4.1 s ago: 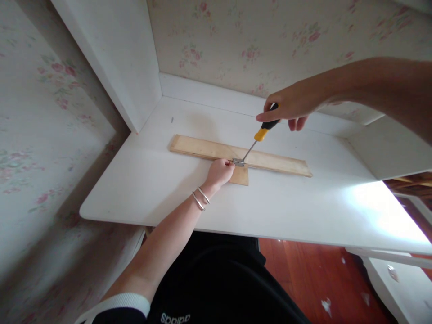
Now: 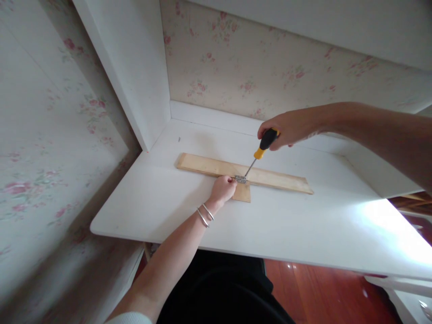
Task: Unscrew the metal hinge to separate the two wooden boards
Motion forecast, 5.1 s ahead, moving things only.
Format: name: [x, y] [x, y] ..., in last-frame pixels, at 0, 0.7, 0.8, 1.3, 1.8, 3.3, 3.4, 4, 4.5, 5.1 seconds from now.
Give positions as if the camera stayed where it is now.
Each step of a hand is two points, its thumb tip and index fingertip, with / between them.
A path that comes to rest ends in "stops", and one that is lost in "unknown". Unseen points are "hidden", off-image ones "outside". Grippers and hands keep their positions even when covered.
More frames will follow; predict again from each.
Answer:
yellow and black screwdriver: hidden [261, 152] [262, 153] [260, 152] [264, 152] [261, 152] [264, 152] [264, 151] [284, 149] [289, 174]
small metal screw: [244, 178] [244, 178] [244, 178] [244, 178] [244, 178] [244, 178] [244, 178] [244, 178] [250, 167] [244, 169]
left hand: [236, 182]/[236, 189] [237, 181]/[236, 188] [236, 181]/[236, 188] [236, 182]/[236, 189] [237, 182]/[236, 189] [236, 181]/[235, 188] [236, 181]/[235, 188] [237, 181]/[237, 187] [239, 180]/[234, 185] [243, 175]/[241, 176]

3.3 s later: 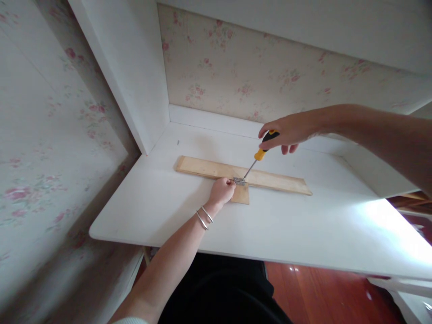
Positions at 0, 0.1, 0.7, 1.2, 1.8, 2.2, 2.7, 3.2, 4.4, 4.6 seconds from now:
yellow and black screwdriver: [259, 155] [262, 155] [262, 154] [282, 152] [288, 176] [283, 182] [282, 181] [285, 197] [281, 198] [282, 198]
small metal screw: [243, 180] [243, 180] [243, 180] [248, 170] [243, 172] [234, 172] [228, 171] [178, 144] stops
left hand: [235, 184]/[234, 191] [235, 184]/[234, 191] [236, 183]/[236, 190] [238, 182]/[234, 188] [242, 178]/[240, 179] [245, 174]/[242, 171] [236, 171]/[237, 170] [180, 144]/[178, 143] [178, 142]/[176, 145] [178, 141]/[176, 143]
right hand: [264, 147]/[265, 143] [263, 146]/[266, 144] [276, 148]/[266, 143] [303, 150]/[292, 144] [307, 181]/[300, 175] [305, 187]/[297, 180] [304, 188]/[298, 181] [305, 208]/[301, 202] stops

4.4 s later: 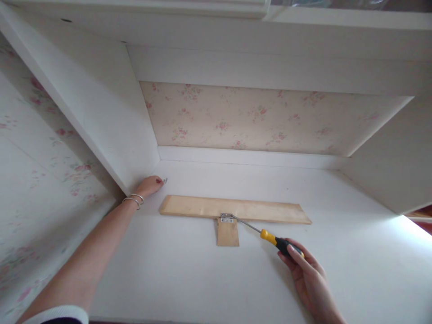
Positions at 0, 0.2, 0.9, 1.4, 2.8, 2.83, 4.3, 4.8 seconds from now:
yellow and black screwdriver: [268, 237] [269, 236] [279, 238] [268, 227] [235, 200] [235, 200] [230, 202] [231, 199]
left hand: [163, 183]/[162, 185] [163, 181]/[162, 183] [188, 209]/[188, 211] [224, 227]/[225, 229] [222, 225]/[220, 232] stops
right hand: [290, 247]/[287, 239] [293, 248]/[288, 239] [309, 244]/[303, 239] [297, 226]/[291, 218] [230, 184]/[243, 179] [230, 185]/[242, 180] [226, 199]/[233, 189] [224, 190]/[237, 186]

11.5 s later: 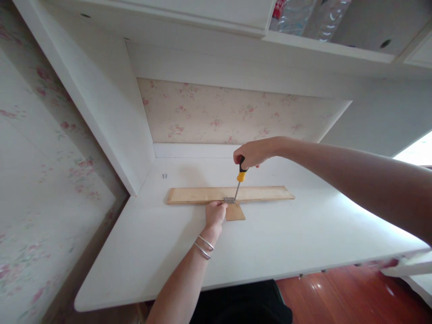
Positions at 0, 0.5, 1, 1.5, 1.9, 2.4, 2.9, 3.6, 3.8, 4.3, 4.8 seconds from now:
right hand: [244, 169]/[239, 166] [256, 164]/[243, 167] [254, 161]/[243, 166] [259, 162]/[246, 167] [260, 164]/[247, 168] [251, 174]/[242, 173] [243, 171]/[246, 172] [246, 169]/[248, 169] [245, 169]/[247, 170] [242, 168]/[252, 169] [238, 168]/[238, 167]

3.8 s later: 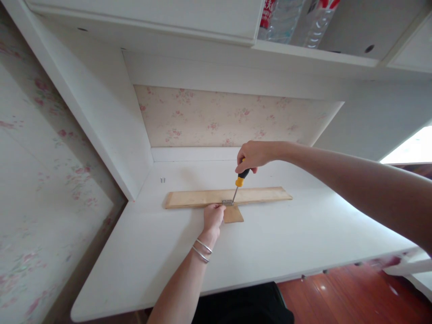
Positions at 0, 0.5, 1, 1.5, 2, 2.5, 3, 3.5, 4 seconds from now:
right hand: [240, 172]/[243, 172] [238, 171]/[248, 172] [233, 171]/[234, 169] [235, 176]/[234, 171] [236, 174]/[238, 172] [239, 173]/[239, 168] [241, 176]/[238, 170] stops

